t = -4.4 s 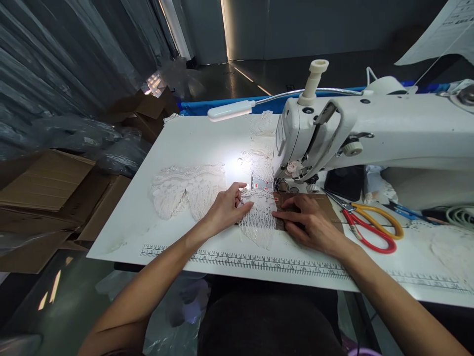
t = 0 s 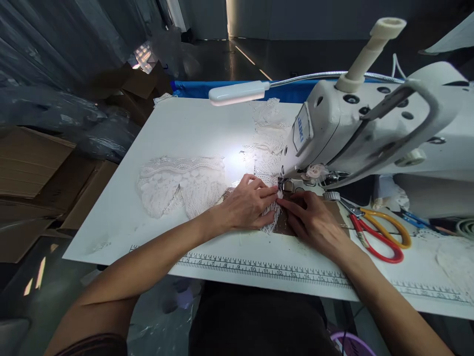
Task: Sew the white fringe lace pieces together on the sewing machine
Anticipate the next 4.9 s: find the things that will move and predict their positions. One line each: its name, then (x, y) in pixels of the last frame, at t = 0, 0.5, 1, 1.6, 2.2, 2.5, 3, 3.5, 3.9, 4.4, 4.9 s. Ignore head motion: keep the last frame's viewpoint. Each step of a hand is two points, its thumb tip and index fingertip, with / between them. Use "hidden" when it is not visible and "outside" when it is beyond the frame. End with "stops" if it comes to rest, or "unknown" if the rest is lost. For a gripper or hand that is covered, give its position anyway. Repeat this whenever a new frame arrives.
white fringe lace piece: (269, 201) (269, 194) (271, 190) (270, 195) (270, 197) (273, 198) (272, 192) (273, 191) (273, 190) (272, 192) (270, 187)
left hand: (277, 211)/(278, 201) (278, 204)/(279, 192) (275, 192)/(278, 182) (273, 193)/(274, 187) (278, 207)/(275, 207) (278, 205)/(277, 205) (276, 210)/(277, 211) (276, 211)/(277, 211) (276, 211)/(273, 213) (276, 213)/(271, 215) (271, 221)/(270, 217)
right hand: (290, 214)/(279, 202) (289, 208)/(278, 196) (290, 210)/(279, 197) (307, 217)/(294, 199) (283, 214)/(280, 211) (289, 209)/(282, 203) (291, 224)/(275, 217) (293, 211)/(280, 194) (294, 211)/(280, 197) (292, 212)/(279, 199) (292, 215)/(277, 204)

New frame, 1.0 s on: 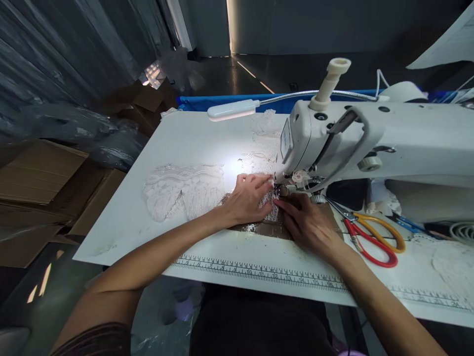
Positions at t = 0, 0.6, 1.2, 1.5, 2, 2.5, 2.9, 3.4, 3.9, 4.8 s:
left hand: (270, 197)/(273, 187) (268, 198)/(270, 192) (273, 211)/(271, 211) (272, 209)/(272, 209) (272, 214)/(272, 215) (271, 215)/(273, 215) (271, 215)/(269, 217) (271, 217)/(267, 219) (267, 225)/(267, 221) (268, 224)/(274, 209)
right hand: (285, 214)/(274, 201) (301, 221)/(288, 203) (277, 217)/(276, 215) (284, 213)/(277, 207) (286, 228)/(271, 221) (288, 215)/(276, 199) (289, 215)/(276, 202) (287, 216)/(274, 204) (288, 219)/(273, 209) (287, 215)/(273, 202)

